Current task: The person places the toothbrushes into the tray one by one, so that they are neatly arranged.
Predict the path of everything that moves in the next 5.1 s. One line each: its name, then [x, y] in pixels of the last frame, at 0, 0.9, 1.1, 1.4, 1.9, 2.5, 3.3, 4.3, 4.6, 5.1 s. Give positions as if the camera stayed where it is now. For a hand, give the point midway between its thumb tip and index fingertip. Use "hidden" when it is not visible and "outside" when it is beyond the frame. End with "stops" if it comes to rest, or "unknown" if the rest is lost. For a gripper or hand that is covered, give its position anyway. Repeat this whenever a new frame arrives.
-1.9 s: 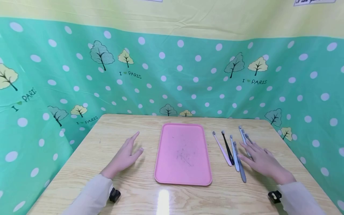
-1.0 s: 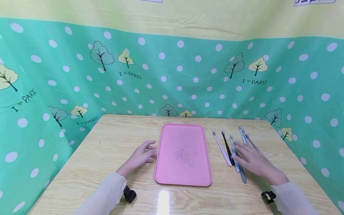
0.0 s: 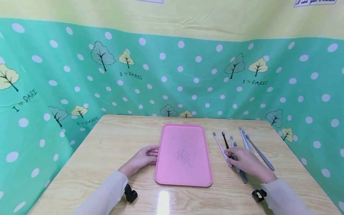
pale pink toothbrush: [223, 149] [218, 148] [218, 149] [216, 148] [207, 145] [192, 147] [176, 150] [165, 149] stops
right hand: [225, 156] [221, 158] [220, 157] [218, 157] [209, 154] [193, 156] [175, 158] [161, 154] stops

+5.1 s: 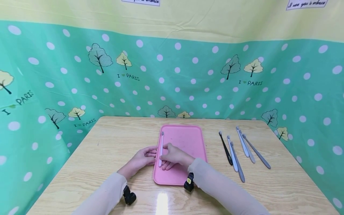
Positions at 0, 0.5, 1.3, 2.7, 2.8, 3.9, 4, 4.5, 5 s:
right hand: [158, 154] [158, 154] [164, 153] [204, 150] [207, 150] [227, 154] [226, 154] [224, 155] [223, 156]

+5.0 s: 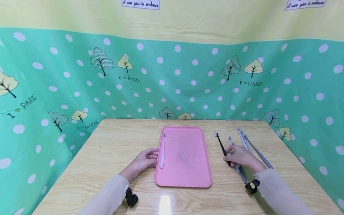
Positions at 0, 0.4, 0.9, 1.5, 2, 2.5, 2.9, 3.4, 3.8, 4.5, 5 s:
black toothbrush: [224, 150] [224, 149] [217, 146] [206, 147] [193, 150] [180, 151] [174, 152] [171, 152] [169, 152] stops
right hand: [224, 156] [224, 156] [217, 152] [206, 153] [193, 157] [179, 159] [172, 160] [168, 160] [166, 158] stops

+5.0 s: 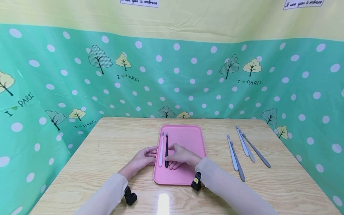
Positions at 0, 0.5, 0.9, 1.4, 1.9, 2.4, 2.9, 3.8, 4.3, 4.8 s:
right hand: [164, 155] [164, 155] [165, 155] [169, 156] [174, 157] [181, 158] [191, 158] [210, 157] [224, 158] [231, 158]

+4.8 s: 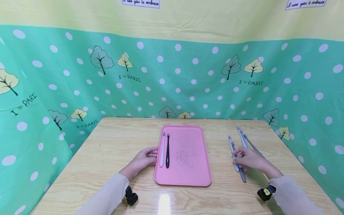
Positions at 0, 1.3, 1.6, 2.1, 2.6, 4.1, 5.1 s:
light blue toothbrush: [233, 153] [230, 153] [230, 152] [225, 152] [224, 151] [205, 145] [189, 148]
right hand: [232, 159] [229, 160] [229, 160] [226, 160] [225, 160] [205, 154] [188, 158]

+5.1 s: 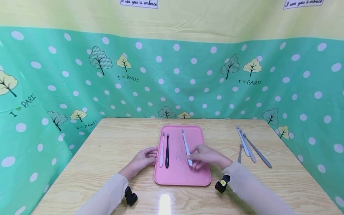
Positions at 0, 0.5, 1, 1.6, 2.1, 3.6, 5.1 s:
light blue toothbrush: [187, 148] [181, 150] [177, 151] [176, 151] [175, 151] stops
right hand: [187, 158] [180, 160] [176, 161] [174, 160] [174, 159] [171, 158] [176, 157]

